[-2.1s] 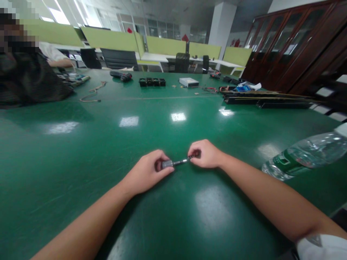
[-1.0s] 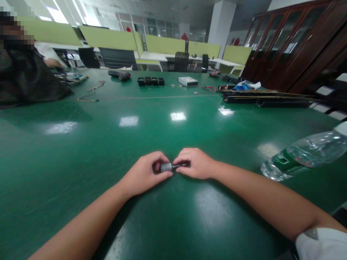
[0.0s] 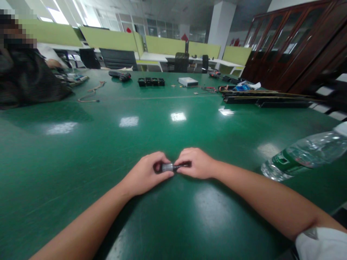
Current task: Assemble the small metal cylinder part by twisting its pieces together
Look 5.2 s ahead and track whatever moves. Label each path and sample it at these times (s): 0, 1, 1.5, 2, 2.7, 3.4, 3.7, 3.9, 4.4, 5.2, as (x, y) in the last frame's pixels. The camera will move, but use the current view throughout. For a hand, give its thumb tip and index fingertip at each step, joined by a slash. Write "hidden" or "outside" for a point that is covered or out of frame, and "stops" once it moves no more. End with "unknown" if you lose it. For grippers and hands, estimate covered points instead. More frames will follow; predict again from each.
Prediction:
right hand: (178, 171)/(175, 168) (181, 171)/(177, 168) (182, 170)/(179, 168) (191, 163)/(188, 162) (178, 171)/(174, 167) (177, 170)/(174, 167) (178, 171)/(174, 167) (178, 170)/(174, 168) (180, 170)/(176, 169) (182, 170)/(178, 168)

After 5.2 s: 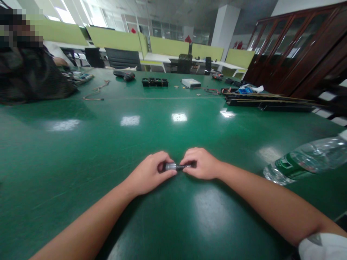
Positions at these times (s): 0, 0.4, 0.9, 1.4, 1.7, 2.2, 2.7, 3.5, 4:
right hand: (185, 170)/(181, 169) (184, 172)/(182, 169) (185, 171)/(185, 169) (191, 166)/(190, 165) (194, 165)/(193, 163) (183, 170)/(178, 166) (181, 171)/(176, 167) stops

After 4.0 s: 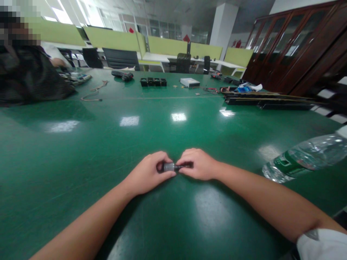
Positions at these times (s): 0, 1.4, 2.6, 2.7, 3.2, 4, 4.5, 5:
right hand: (180, 171)/(176, 168) (181, 171)/(179, 168) (191, 159)/(190, 159) (190, 162)/(189, 162) (181, 170)/(176, 167) (179, 172)/(175, 168) (179, 170)/(175, 167) (181, 170)/(177, 167)

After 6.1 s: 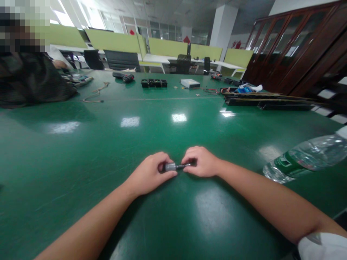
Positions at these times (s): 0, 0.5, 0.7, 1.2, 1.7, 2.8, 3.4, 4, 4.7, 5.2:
right hand: (184, 170)/(184, 167) (187, 169)/(186, 166) (191, 165)/(190, 162) (191, 165)/(190, 164) (184, 169)/(178, 166) (181, 172)/(178, 169) (182, 172)/(179, 169) (183, 171)/(180, 169) (184, 172)/(181, 168) (184, 171)/(185, 168)

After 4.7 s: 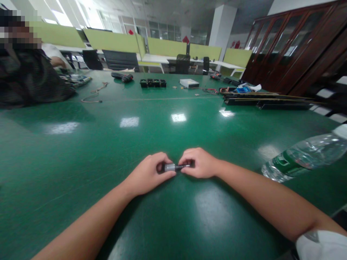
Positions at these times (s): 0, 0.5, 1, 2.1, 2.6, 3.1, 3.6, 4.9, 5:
right hand: (183, 171)/(180, 168) (183, 171)/(184, 168) (186, 170)/(186, 167) (192, 162)/(192, 160) (181, 171)/(178, 166) (181, 170)/(176, 167) (179, 170)/(175, 167) (182, 170)/(179, 168) (182, 170)/(179, 168)

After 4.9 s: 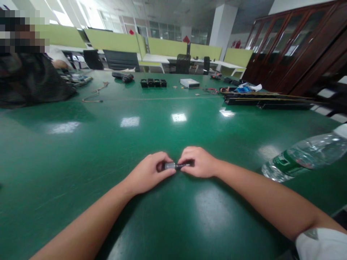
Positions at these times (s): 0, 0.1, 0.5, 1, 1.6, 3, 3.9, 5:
right hand: (182, 169)/(179, 167) (183, 169)/(179, 167) (183, 169)/(180, 167) (185, 168)/(182, 167) (189, 164)/(186, 163) (180, 170)/(176, 167) stops

